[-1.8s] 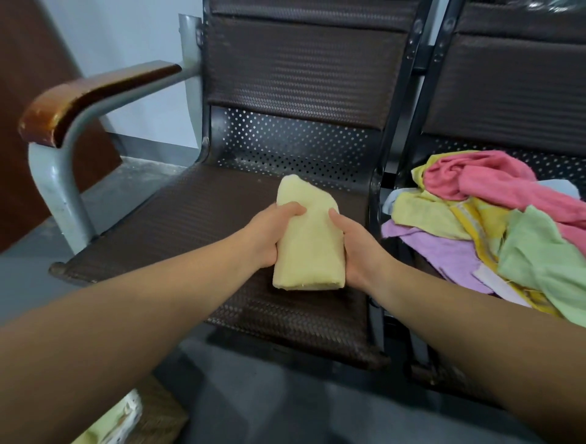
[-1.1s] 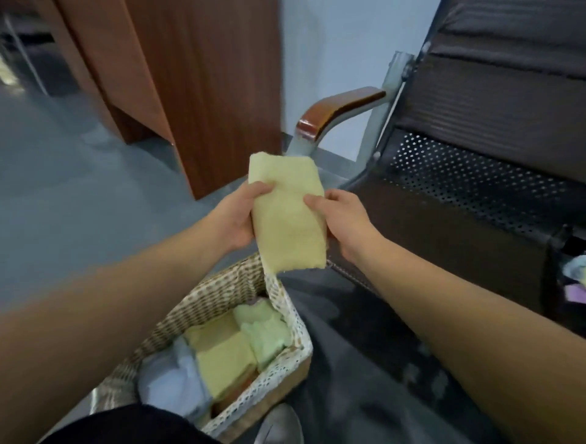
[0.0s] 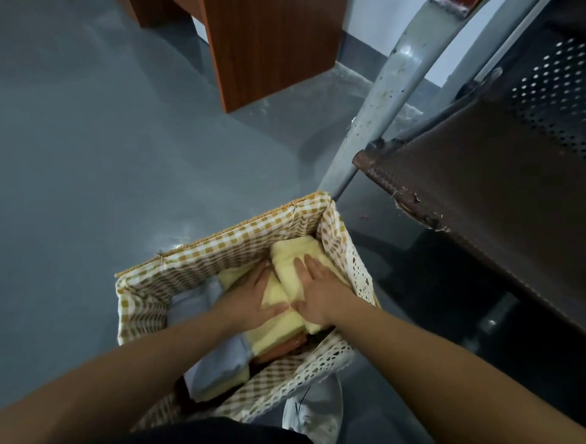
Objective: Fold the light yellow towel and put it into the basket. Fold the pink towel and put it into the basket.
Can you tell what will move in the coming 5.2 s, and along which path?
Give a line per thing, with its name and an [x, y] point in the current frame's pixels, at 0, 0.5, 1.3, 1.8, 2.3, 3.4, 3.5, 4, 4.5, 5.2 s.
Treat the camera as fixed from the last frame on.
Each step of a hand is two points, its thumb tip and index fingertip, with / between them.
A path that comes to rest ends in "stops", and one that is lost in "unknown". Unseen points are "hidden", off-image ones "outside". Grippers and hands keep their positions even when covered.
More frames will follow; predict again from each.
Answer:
left hand: [293, 301]/[268, 260] [275, 303]/[270, 265] outside outside outside unknown
right hand: [292, 298]/[296, 256] [285, 278]/[298, 256] outside outside outside unknown

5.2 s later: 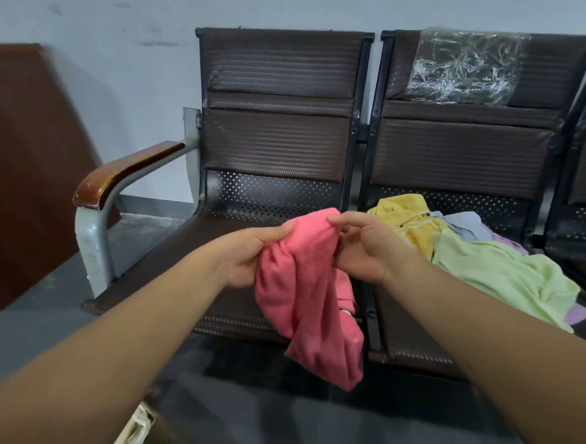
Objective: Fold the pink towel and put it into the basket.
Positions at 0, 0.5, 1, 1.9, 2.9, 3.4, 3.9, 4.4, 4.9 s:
pink towel: [309, 293] [291, 287] [282, 317] [280, 219] [276, 233] [266, 133] [259, 272] [251, 305] [256, 286]
left hand: [301, 236]/[309, 247] [225, 209]/[236, 210] [237, 269]/[243, 272] [183, 134]/[189, 127] [161, 142]/[176, 130] [151, 80]/[159, 65] [169, 268]/[177, 265] [156, 302]/[164, 305] [175, 250]/[184, 250]
right hand: [324, 225]/[318, 224] [328, 239]/[331, 251] [284, 288]/[304, 302] [372, 122]/[361, 136] [388, 146]/[378, 145] [377, 91]/[368, 85] [353, 260]/[348, 259] [351, 295]/[351, 289] [336, 254]/[334, 255]

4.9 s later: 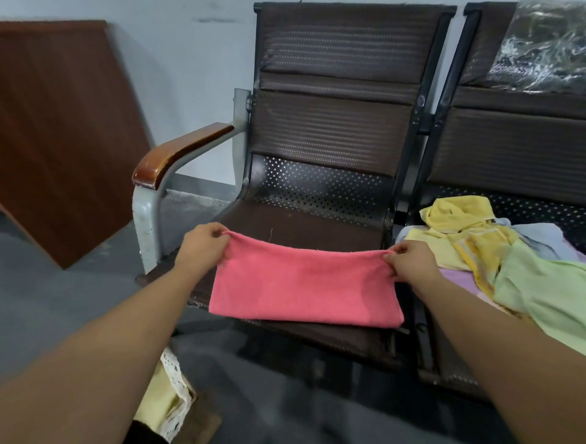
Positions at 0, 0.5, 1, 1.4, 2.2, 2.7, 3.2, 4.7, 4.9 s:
pink towel: [305, 285] [302, 274] [306, 277] [304, 280] [317, 282] [296, 280] [330, 286] [50, 352] [27, 419]
left hand: [223, 237]/[232, 237] [246, 249]/[231, 242] [245, 270]/[234, 271] [257, 249]/[254, 246] [281, 274]/[270, 280] [274, 252]/[270, 259] [305, 268]/[300, 274] [54, 339]/[52, 320] [27, 413]/[28, 393]
right hand: [387, 257]/[386, 259] [331, 261]/[339, 249] [288, 293]/[297, 272] [289, 274]/[289, 277] [307, 291]/[312, 276] [294, 266]/[288, 277] [336, 276]/[343, 274] [100, 316]/[114, 316] [73, 382]/[80, 376]

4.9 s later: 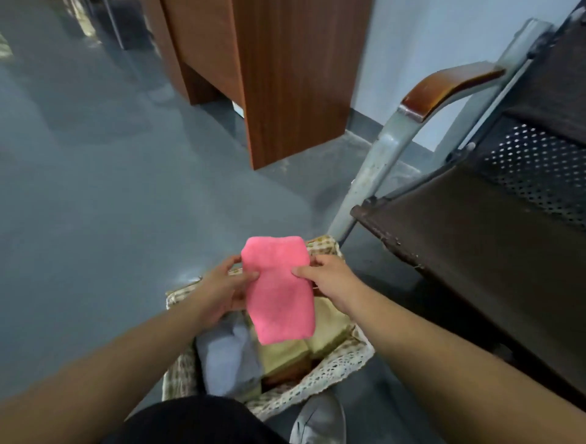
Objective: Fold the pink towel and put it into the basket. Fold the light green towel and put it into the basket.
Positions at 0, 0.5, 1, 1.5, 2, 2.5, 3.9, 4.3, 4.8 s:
pink towel: [278, 288] [273, 324] [274, 328] [280, 339] hidden hidden hidden hidden hidden
left hand: [260, 278]/[258, 261] [254, 314]/[240, 306] [277, 347]/[268, 298] [318, 241]/[317, 227] outside outside outside outside outside
right hand: [291, 272]/[296, 271] [282, 300]/[285, 294] [288, 346]/[282, 300] [378, 245]/[381, 245] outside outside outside outside outside

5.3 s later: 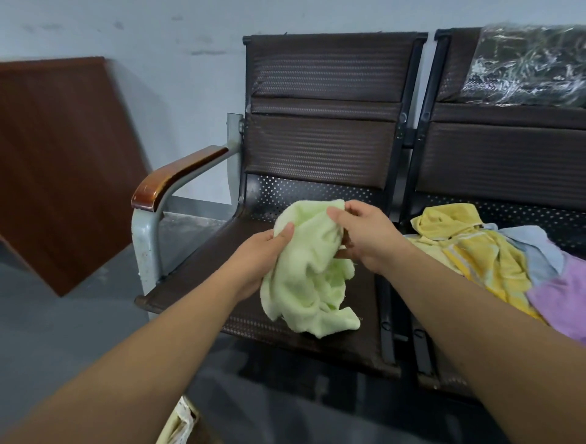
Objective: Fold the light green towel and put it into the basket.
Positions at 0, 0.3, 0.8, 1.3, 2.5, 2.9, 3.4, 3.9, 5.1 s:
light green towel: [308, 268] [316, 270] [309, 272] [313, 278] [313, 274] [301, 278] [314, 222] [314, 243] [303, 248]
left hand: [296, 225]/[305, 240] [311, 242]/[316, 240] [271, 195]/[307, 214] [286, 216]/[303, 222] [279, 226]/[288, 225] [293, 225]/[294, 220] [283, 169]/[282, 165] [280, 251]/[281, 246] [257, 219]/[258, 216]
right hand: [327, 211]/[328, 223] [336, 210]/[337, 215] [313, 221]/[311, 236] [324, 215]/[331, 245] [335, 216]/[329, 226] [319, 228]/[320, 235] [363, 172]/[351, 177] [358, 241]/[352, 247] [357, 224]/[352, 225]

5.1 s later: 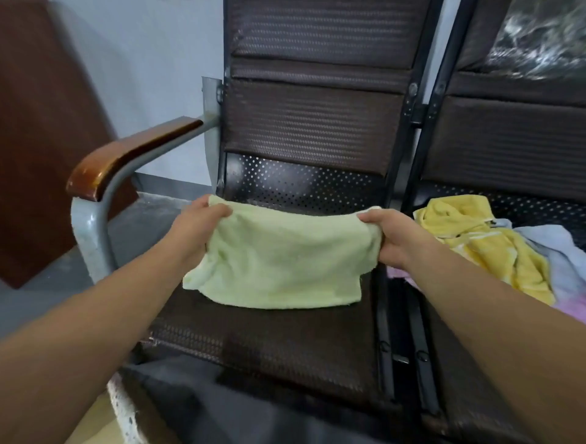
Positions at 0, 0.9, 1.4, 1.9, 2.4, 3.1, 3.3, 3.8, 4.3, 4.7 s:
light green towel: [285, 258] [274, 225] [301, 225] [277, 210] [250, 149] [265, 300] [269, 312] [283, 311] [285, 313] [286, 321]
left hand: [230, 213]/[231, 209] [88, 13]/outside [99, 73]/[116, 49] [121, 86]/[137, 86] [111, 101]/[112, 88] [151, 342]/[151, 333] [161, 382]/[160, 373] [255, 305]/[240, 262] [242, 243]/[241, 236] [244, 249]/[241, 243]
right hand: [355, 221]/[349, 221] [478, 115]/[464, 83] [472, 66]/[462, 78] [384, 88]/[376, 89] [419, 80]/[418, 59] [387, 310]/[387, 310] [390, 347]/[387, 338] [315, 289]/[328, 263] [312, 241]/[317, 229] [311, 249]/[319, 245]

